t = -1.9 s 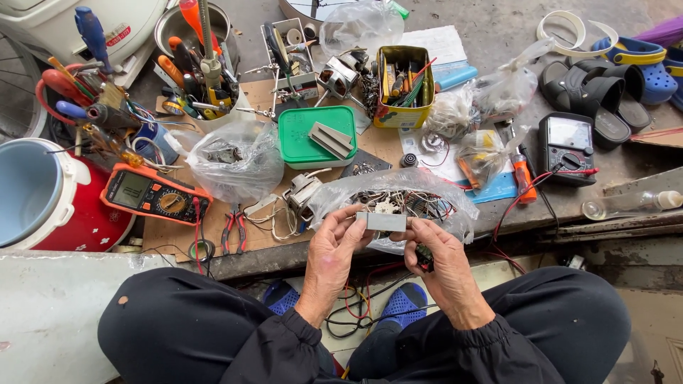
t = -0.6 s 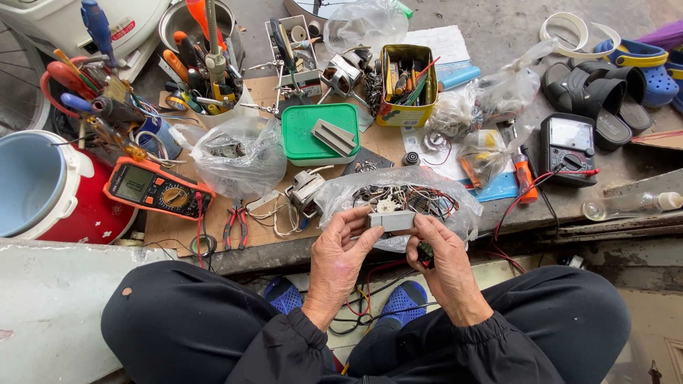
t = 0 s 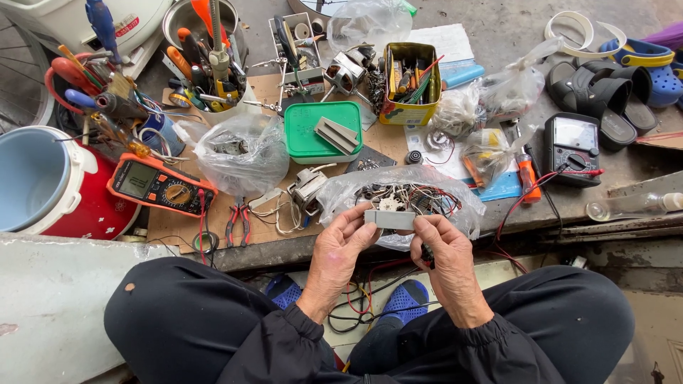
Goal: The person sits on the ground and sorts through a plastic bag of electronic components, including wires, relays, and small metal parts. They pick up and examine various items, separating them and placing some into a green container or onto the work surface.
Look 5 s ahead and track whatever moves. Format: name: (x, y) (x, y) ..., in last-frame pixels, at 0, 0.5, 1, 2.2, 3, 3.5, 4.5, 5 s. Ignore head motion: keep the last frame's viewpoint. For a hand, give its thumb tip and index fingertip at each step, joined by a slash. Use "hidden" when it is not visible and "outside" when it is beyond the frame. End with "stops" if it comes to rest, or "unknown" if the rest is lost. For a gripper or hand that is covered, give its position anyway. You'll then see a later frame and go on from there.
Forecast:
gray rectangular switch housing: (391, 220) (388, 221) hidden (177, 77) hidden hidden (325, 154) (334, 127)
small dark multi-contact switch: (427, 254) (425, 256) (429, 219) (312, 124) (306, 123) stops
tangled bundle of colored wires: (416, 199) (416, 199) (416, 199) hidden (394, 203) (402, 187) (484, 130) (519, 72)
clear plastic bag of electronic components: (401, 203) (401, 203) (401, 203) (401, 203) (406, 205) (406, 196) (402, 190) (398, 187)
left hand: (373, 225)/(368, 203) (359, 223)/(368, 207) (313, 163)/(322, 165) (176, 72)/(171, 67) (339, 198)/(319, 199) (336, 159)/(336, 183) (345, 154)/(355, 154) (369, 121)/(359, 96)
right hand: (418, 219)/(411, 222) (419, 227)/(410, 228) (426, 166)/(395, 193) (302, 97)/(304, 87) (402, 178)/(408, 179) (419, 179)/(417, 172) (520, 84)/(512, 76) (568, 6)/(573, 14)

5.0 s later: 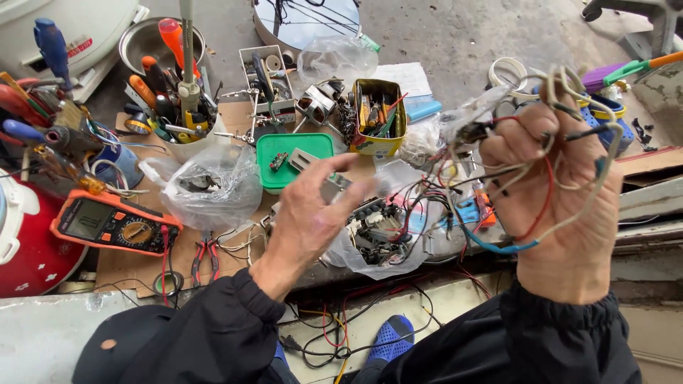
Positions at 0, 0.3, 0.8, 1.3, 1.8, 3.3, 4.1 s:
gray rectangular switch housing: (333, 189) (373, 181) (345, 167) (333, 162) (326, 162) (337, 167) hidden
tangled bundle of colored wires: (518, 160) (489, 124) (442, 165) (429, 156) (425, 158) (427, 159) (477, 145)
left hand: (372, 188)/(355, 157) (405, 190)/(386, 168) (383, 161)/(376, 166) (364, 162)/(361, 153) (361, 160)/(355, 154) (370, 170)/(375, 155) (408, 183)/(444, 147)
right hand: (566, 119)/(571, 127) (544, 73)/(534, 70) (489, 123)/(479, 115) (478, 127)/(461, 120) (480, 131)/(461, 125) (479, 133)/(458, 130) (490, 125)/(485, 112)

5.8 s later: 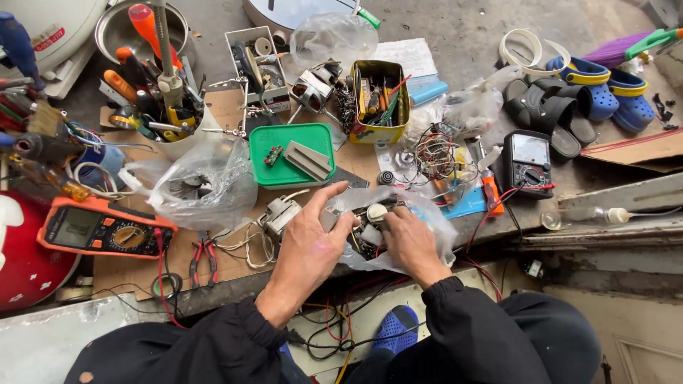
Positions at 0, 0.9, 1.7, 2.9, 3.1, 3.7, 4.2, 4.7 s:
gray rectangular switch housing: (329, 220) (332, 233) (345, 242) (342, 236) (343, 240) (322, 233) (339, 254) (328, 250)
clear plastic bag of electronic components: (386, 227) (395, 236) (401, 242) (396, 243) (393, 240) (388, 242) (389, 241) (335, 232)
left hand: (348, 219)/(345, 187) (349, 234)/(346, 198) (368, 238)/(366, 198) (362, 237)/(360, 199) (366, 237)/(364, 198) (346, 227)/(335, 195) (350, 260)/(351, 228) (348, 261)/(341, 228)
right hand: (386, 236)/(387, 225) (412, 220)/(421, 207) (400, 238)/(402, 220) (406, 227)/(407, 218) (413, 223)/(406, 205) (369, 249)/(378, 235) (382, 249)/(386, 258) (307, 165)/(318, 154)

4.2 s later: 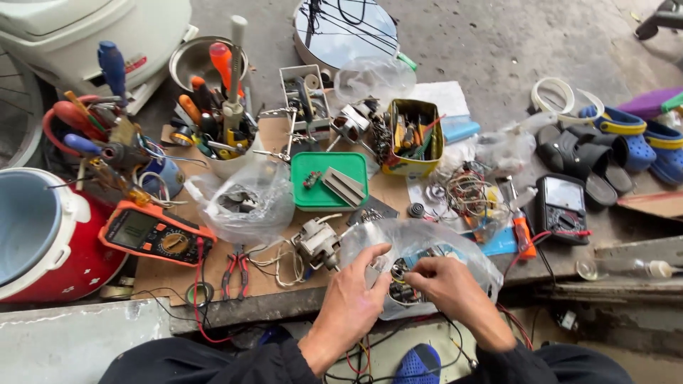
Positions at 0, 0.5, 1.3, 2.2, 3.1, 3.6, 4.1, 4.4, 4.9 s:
gray rectangular switch housing: (374, 274) (363, 269) (346, 261) (361, 272) (350, 264) (358, 275) (344, 267) (347, 276) (351, 291)
clear plastic bag of electronic components: (422, 267) (372, 255) (418, 266) (437, 275) (423, 266) (422, 270) (413, 261) (418, 260) (420, 271)
gray grooved channel piece: (344, 187) (334, 176) (427, 264) hidden hidden hidden hidden hidden hidden
left hand: (385, 280)/(386, 250) (380, 283)/(374, 250) (373, 260)/(360, 223) (388, 281)/(372, 219) (375, 269)/(363, 218) (384, 276)/(373, 219) (370, 274)/(356, 219) (372, 274)/(359, 219) (371, 300)/(360, 249)
right hand: (412, 274)/(415, 285) (343, 190)/(353, 181) (428, 277)/(440, 268) (458, 258)/(462, 242) (423, 253)/(427, 254) (420, 296)/(417, 291) (422, 269)/(427, 266) (432, 269)/(435, 267) (449, 270)/(458, 264)

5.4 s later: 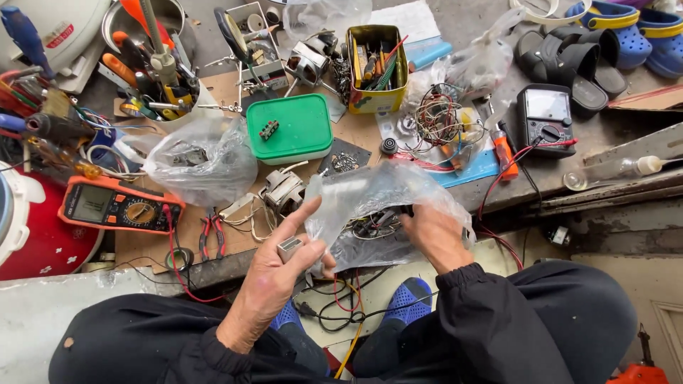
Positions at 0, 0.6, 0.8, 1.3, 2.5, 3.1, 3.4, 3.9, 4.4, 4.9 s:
gray rectangular switch housing: (290, 247) (276, 241) (271, 239) (286, 238) (288, 235) (291, 235) (293, 233) (292, 234) (295, 232) (302, 224)
clear plastic bag of electronic components: (382, 217) (375, 216) (371, 213) (382, 211) (382, 209) (382, 209) (386, 210) (378, 208) (383, 210) (385, 201)
gray grooved channel piece: hidden (371, 206) hidden hidden hidden hidden hidden (358, 224) hidden hidden
left hand: (317, 247)/(319, 197) (305, 241)/(297, 186) (300, 241)/(293, 186) (312, 239)/(307, 183) (315, 237)/(313, 185) (318, 233)/(313, 182) (320, 232)/(314, 180) (318, 232)/(313, 182) (321, 232)/(317, 183) (327, 224)/(323, 174)
right hand: (405, 220)/(415, 211) (383, 215)/(389, 215) (393, 210)/(402, 173) (417, 191)/(427, 183) (414, 185)/(424, 180) (408, 193)/(419, 192) (373, 228)/(373, 216) (367, 239)/(372, 230) (378, 208)/(377, 192) (411, 184)/(415, 177)

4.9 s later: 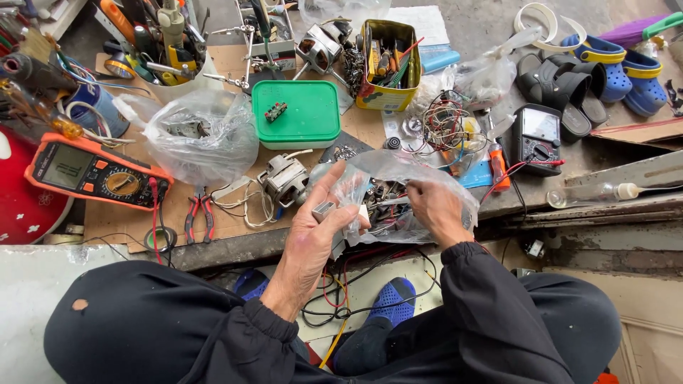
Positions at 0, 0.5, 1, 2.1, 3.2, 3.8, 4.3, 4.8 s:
gray rectangular switch housing: (323, 211) (326, 208) (329, 209) (330, 195) (318, 209) (312, 202) (289, 204) (303, 203)
clear plastic bag of electronic components: (395, 198) (395, 195) (396, 198) (396, 194) (405, 201) (401, 202) (406, 187) (402, 195)
gray grooved channel piece: hidden hidden hidden hidden (438, 211) (426, 214) (452, 188) (432, 208)
left hand: (353, 213)/(347, 163) (354, 209)/(348, 160) (357, 209)/(352, 161) (355, 193)/(350, 149) (351, 211)/(349, 163) (342, 199)/(338, 148) (327, 204)/(321, 143) (336, 203)/(334, 154)
right hand: (414, 185)/(417, 178) (426, 195)/(422, 187) (421, 197)/(423, 202) (412, 188)/(411, 187) (431, 185)/(426, 180) (424, 180)/(417, 173) (461, 152)/(457, 140) (433, 174)/(429, 170)

